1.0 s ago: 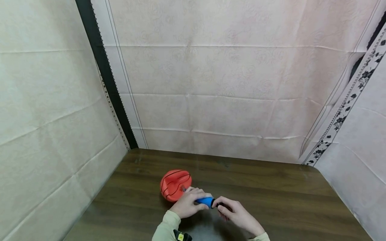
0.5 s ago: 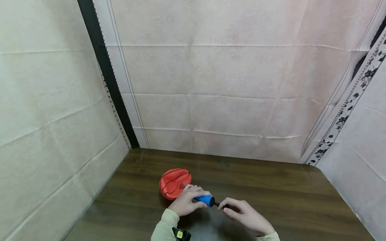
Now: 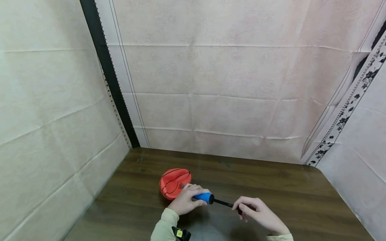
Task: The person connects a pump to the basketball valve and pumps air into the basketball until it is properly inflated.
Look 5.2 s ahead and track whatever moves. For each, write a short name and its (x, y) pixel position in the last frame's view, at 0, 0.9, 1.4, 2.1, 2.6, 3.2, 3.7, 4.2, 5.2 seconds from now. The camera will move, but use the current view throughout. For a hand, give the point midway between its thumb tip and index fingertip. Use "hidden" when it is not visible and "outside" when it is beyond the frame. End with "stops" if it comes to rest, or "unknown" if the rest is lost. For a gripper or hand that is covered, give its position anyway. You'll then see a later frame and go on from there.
left hand: (208, 198) (210, 199) (213, 198) (212, 201) (211, 199) (213, 201) (216, 201) (211, 199) (213, 201)
right hand: (236, 208) (243, 210) (225, 201) (223, 211) (241, 209) (235, 212) (220, 205) (229, 206) (229, 210)

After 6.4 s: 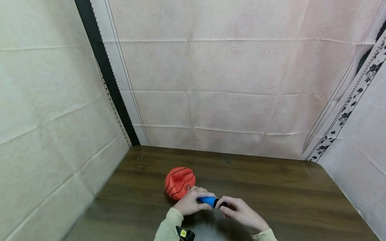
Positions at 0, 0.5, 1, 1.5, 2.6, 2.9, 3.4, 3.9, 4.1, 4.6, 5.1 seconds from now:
blue and black hand pump: (209, 201) (206, 197) (205, 196) (206, 198) (207, 202) (208, 202) (204, 193) (207, 197) (208, 197) (208, 196) (203, 190)
small orange-red basketball: (180, 183) (176, 182) (175, 182) (178, 184) (180, 184) (180, 183) (174, 181) (177, 182) (178, 183) (177, 180) (172, 180)
left hand: (213, 202) (209, 197) (207, 196) (209, 198) (213, 204) (212, 205) (207, 194) (210, 197) (211, 197) (213, 198) (206, 190)
right hand: (217, 208) (232, 207) (241, 209) (234, 210) (216, 209) (219, 213) (241, 206) (234, 204) (227, 202) (217, 202) (237, 198)

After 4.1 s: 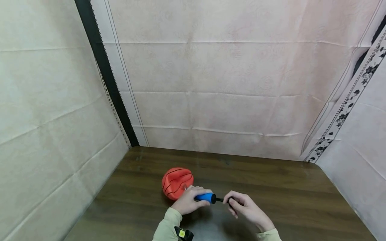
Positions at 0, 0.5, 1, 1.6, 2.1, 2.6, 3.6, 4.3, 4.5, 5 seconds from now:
blue and black hand pump: (206, 197) (207, 197) (201, 190) (209, 197) (206, 200) (200, 193) (205, 200) (205, 201) (204, 201) (202, 196)
left hand: (210, 198) (211, 198) (205, 191) (212, 198) (210, 201) (203, 193) (208, 201) (210, 201) (209, 202) (206, 197)
right hand: (225, 202) (215, 202) (235, 199) (217, 202) (217, 211) (236, 208) (227, 210) (214, 204) (214, 207) (227, 206)

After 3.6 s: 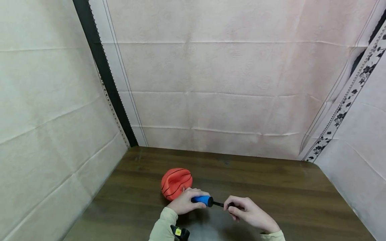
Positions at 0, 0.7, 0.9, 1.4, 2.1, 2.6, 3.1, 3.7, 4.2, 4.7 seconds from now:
blue and black hand pump: (203, 200) (203, 200) (203, 200) (201, 196) (202, 198) (202, 198) (200, 193) (202, 197) (203, 201) (201, 195)
right hand: (225, 210) (212, 204) (213, 207) (225, 206) (225, 203) (211, 203) (230, 200) (215, 194) (211, 214) (233, 209)

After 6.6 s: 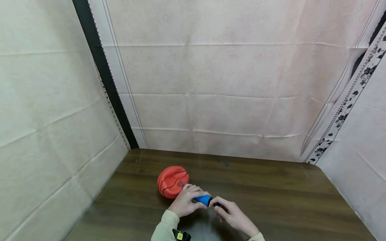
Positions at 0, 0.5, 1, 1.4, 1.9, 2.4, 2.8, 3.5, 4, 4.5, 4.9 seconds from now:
right hand: (210, 208) (233, 212) (232, 214) (224, 214) (206, 205) (215, 213) (234, 213) (235, 217) (215, 205) (211, 212) (211, 214)

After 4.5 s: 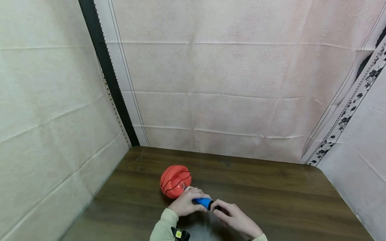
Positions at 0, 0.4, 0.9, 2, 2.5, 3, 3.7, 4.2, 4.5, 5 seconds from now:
right hand: (211, 211) (211, 214) (227, 212) (231, 208) (215, 214) (235, 219) (233, 208) (218, 206) (218, 211) (227, 212)

